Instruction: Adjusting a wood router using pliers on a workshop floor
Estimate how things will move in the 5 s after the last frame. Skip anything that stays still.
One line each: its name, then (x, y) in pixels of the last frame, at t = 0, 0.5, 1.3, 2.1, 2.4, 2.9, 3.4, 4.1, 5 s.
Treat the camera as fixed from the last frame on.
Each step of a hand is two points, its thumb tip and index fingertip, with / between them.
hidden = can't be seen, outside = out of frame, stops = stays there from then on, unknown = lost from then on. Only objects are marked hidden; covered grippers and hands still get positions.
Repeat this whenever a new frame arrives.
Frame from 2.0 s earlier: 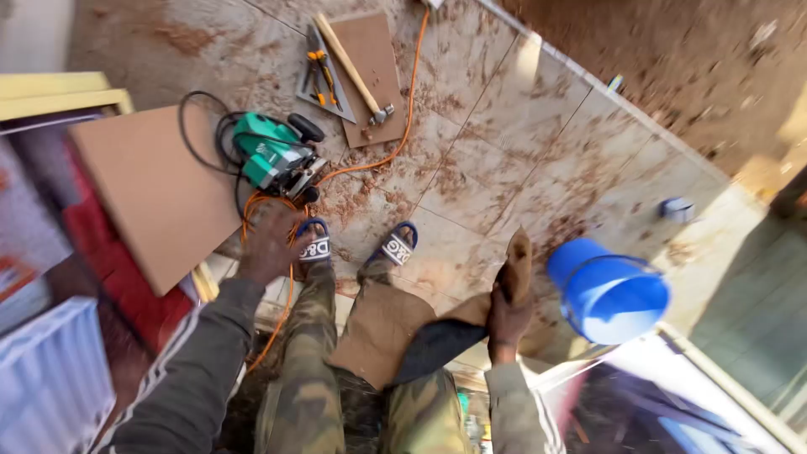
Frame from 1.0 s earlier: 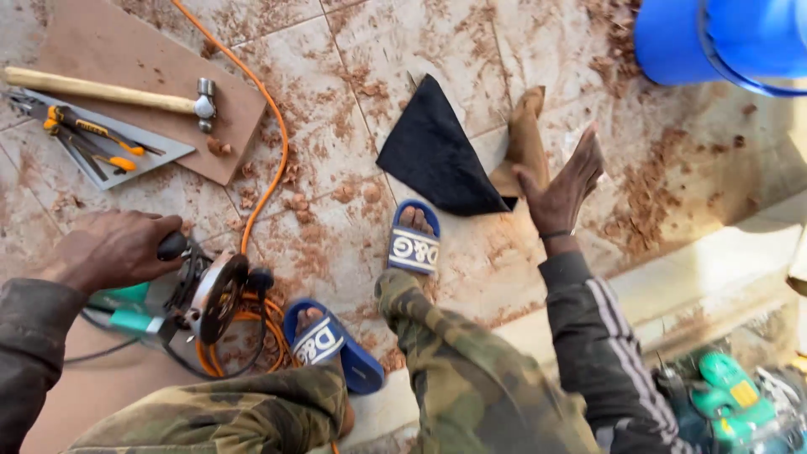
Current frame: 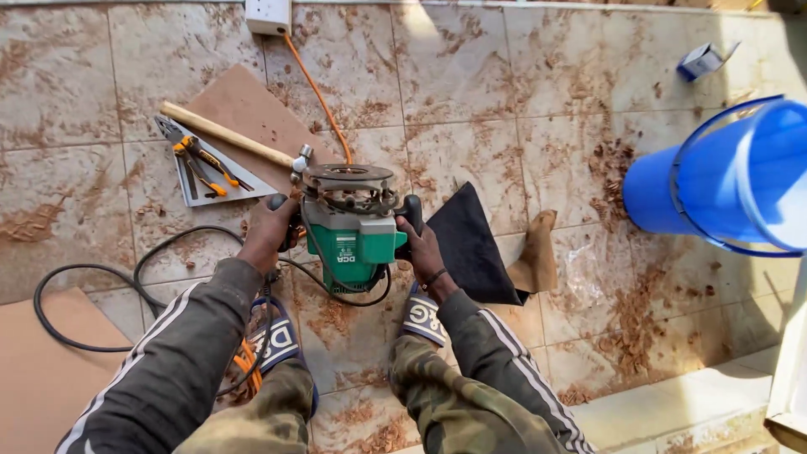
green wood router: (351, 230) (362, 250) (337, 290) (299, 277) (311, 307) (271, 301) (327, 322) (317, 289) (322, 255)
brown and black cloth: (492, 259) (492, 259) (492, 259) (492, 259) (492, 259) (492, 259) (492, 259) (495, 254) (470, 250)
black power cord: (136, 277) (136, 277) (136, 277) (164, 264) (155, 280) (428, 259) (303, 221) (375, 370) (375, 370)
left hand: (296, 201)/(291, 207) (331, 247)/(325, 237) (346, 316)/(345, 302) (276, 284)/(258, 272) (299, 354)/(298, 328) (274, 323)/(250, 309) (315, 379)/(323, 343) (289, 316)/(275, 297) (314, 262)/(296, 246)
right hand: (400, 217)/(399, 226) (444, 223)/(404, 222) (381, 248)/(365, 265) (332, 301)/(336, 304) (357, 241)/(348, 240) (525, 312)/(530, 295) (395, 232)/(334, 222) (509, 324)/(524, 318) (300, 268)/(306, 230)

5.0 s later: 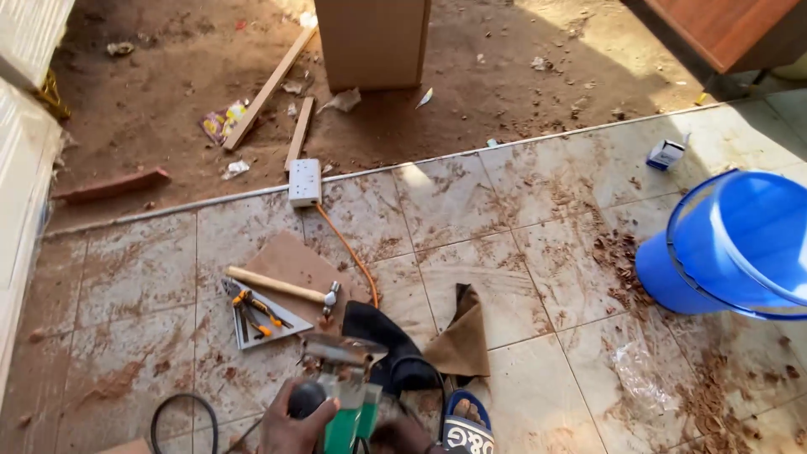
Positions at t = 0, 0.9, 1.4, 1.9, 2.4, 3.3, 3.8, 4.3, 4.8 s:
green wood router: (338, 397) (370, 400) (375, 409) (385, 399) (381, 412) (390, 402) (385, 404) (365, 415) (377, 370)
left hand: (332, 406)/(317, 392) (339, 364)/(320, 356) (385, 403)/(378, 344) (393, 434)/(414, 359) (382, 404)/(413, 364) (395, 418)/(413, 353) (400, 419)/(407, 350) (334, 388)/(318, 382) (319, 342)/(325, 341)
right hand: (318, 410)/(323, 374) (415, 408)/(421, 411) (381, 397)/(410, 366) (402, 446)/(412, 372) (402, 447)/(410, 380) (402, 429)/(420, 393) (406, 414)/(416, 388) (411, 397)/(416, 394) (474, 354)/(449, 322)

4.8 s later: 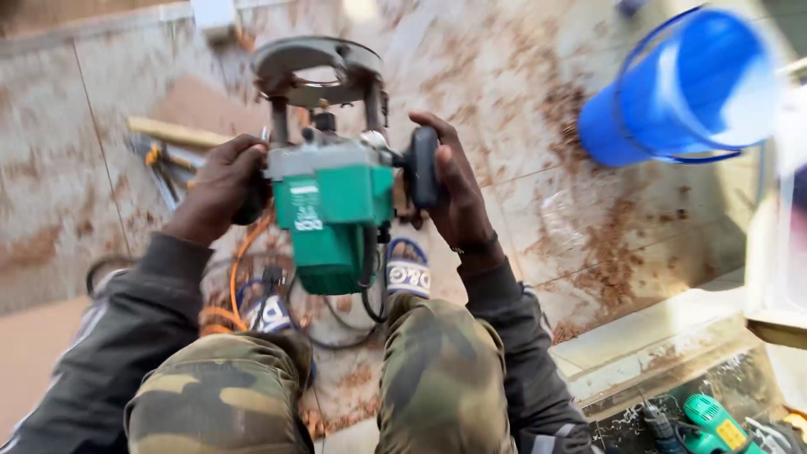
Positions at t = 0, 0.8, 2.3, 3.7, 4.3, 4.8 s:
green wood router: (330, 177) (268, 53) (368, 194) (397, 199) (391, 209) (385, 214)
black power cord: (334, 330) (334, 330) (306, 242) (362, 274) stops
left hand: (258, 148)/(267, 148) outside (305, 159)/(305, 120) (385, 228)/(381, 173) (389, 235)/(386, 174) (382, 240)/(388, 183)
right hand: (449, 149)/(419, 112) outside (415, 190)/(425, 186) (403, 211)/(415, 188) (407, 208)/(410, 202) (401, 208)/(415, 212)

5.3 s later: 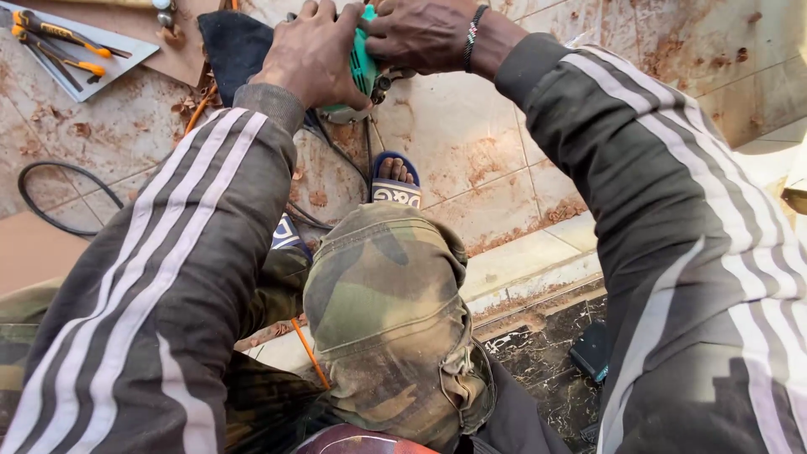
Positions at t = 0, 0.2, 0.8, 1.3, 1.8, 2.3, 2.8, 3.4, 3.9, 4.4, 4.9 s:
green wood router: (359, 63) (354, 53) (361, 50) (364, 47) (350, 47) (339, 39) (339, 42) (351, 45) (311, 14) outside outside
left hand: (362, 102)/(355, 10) (357, 98)/outside (361, 90)/outside (367, 88)/outside (352, 96)/outside (341, 91)/outside (341, 84)/outside (349, 88)/outside (325, 78)/outside outside outside
right hand: (387, 62)/(384, 43) (378, 44)/(378, 32) (378, 35)/(392, 35) (391, 40)/(397, 25) (372, 40)/(384, 74) (361, 24)/(370, 68) (364, 24)/(391, 72) (379, 53)/(385, 37) (355, 52)/(358, 43) (373, 8)/(369, 32) outside

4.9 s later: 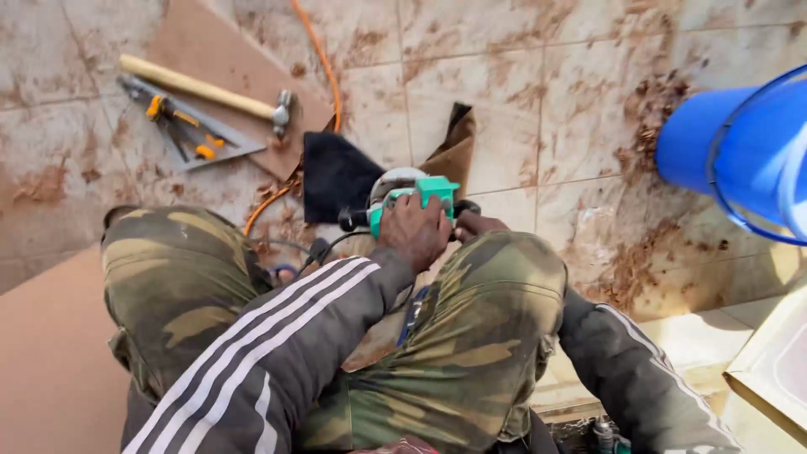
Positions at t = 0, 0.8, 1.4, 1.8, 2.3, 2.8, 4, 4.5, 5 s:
green wood router: (414, 202) (404, 192) (390, 209) (404, 206) (412, 204) (441, 217) (409, 211) (416, 172) (391, 155)
brown and black cloth: (359, 170) (359, 170) (359, 170) (359, 170) (361, 168) (354, 177) (678, 309) (510, 238) (476, 204)
left hand: (441, 215)/(432, 207) (427, 190)/(425, 197) (432, 201)/(427, 202) (440, 203)/(434, 199) (446, 199)/(436, 196) (475, 232)/(454, 206) (410, 253)/(417, 182) (419, 210)/(425, 138) (402, 115)/(388, 112)
right hand: (459, 215)/(465, 219) (441, 229)/(448, 260) (456, 211)/(457, 240) (503, 188)/(489, 226) (480, 166)/(478, 155) (483, 198)/(490, 193) (790, 343)/(781, 336) (496, 207)/(488, 186) (433, 186)/(447, 141)

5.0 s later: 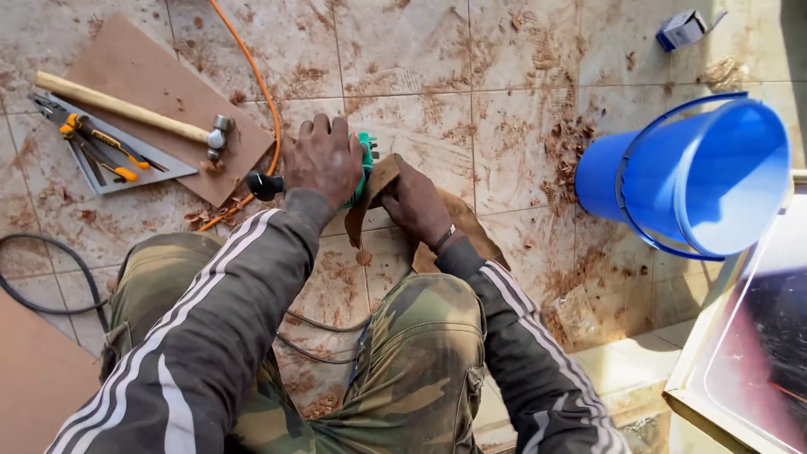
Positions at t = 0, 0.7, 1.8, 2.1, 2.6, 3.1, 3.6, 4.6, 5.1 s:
green wood router: (343, 166) (337, 171) (311, 178) (313, 178) (305, 170) (308, 176) (314, 165) (334, 173) (326, 170)
brown and black cloth: (422, 214) (418, 207) (389, 228) (395, 218) (387, 218) (400, 219) (434, 221) (409, 188) (408, 185)
left hand: (352, 131)/(338, 130) (342, 142)/(332, 145) (329, 149)/(322, 149) (332, 149)/(323, 148) (329, 149)/(318, 149) (329, 156)/(319, 156) (334, 149)/(320, 143) (353, 155)/(342, 152) (357, 155)/(340, 150)
right hand: (382, 196)/(392, 156) (372, 171)/(377, 195) (365, 174)/(386, 178) (359, 177)/(378, 173) (363, 182)/(363, 161) (361, 183)/(366, 178) (361, 186)/(357, 160) (383, 170)/(382, 195) (383, 169)/(388, 196)

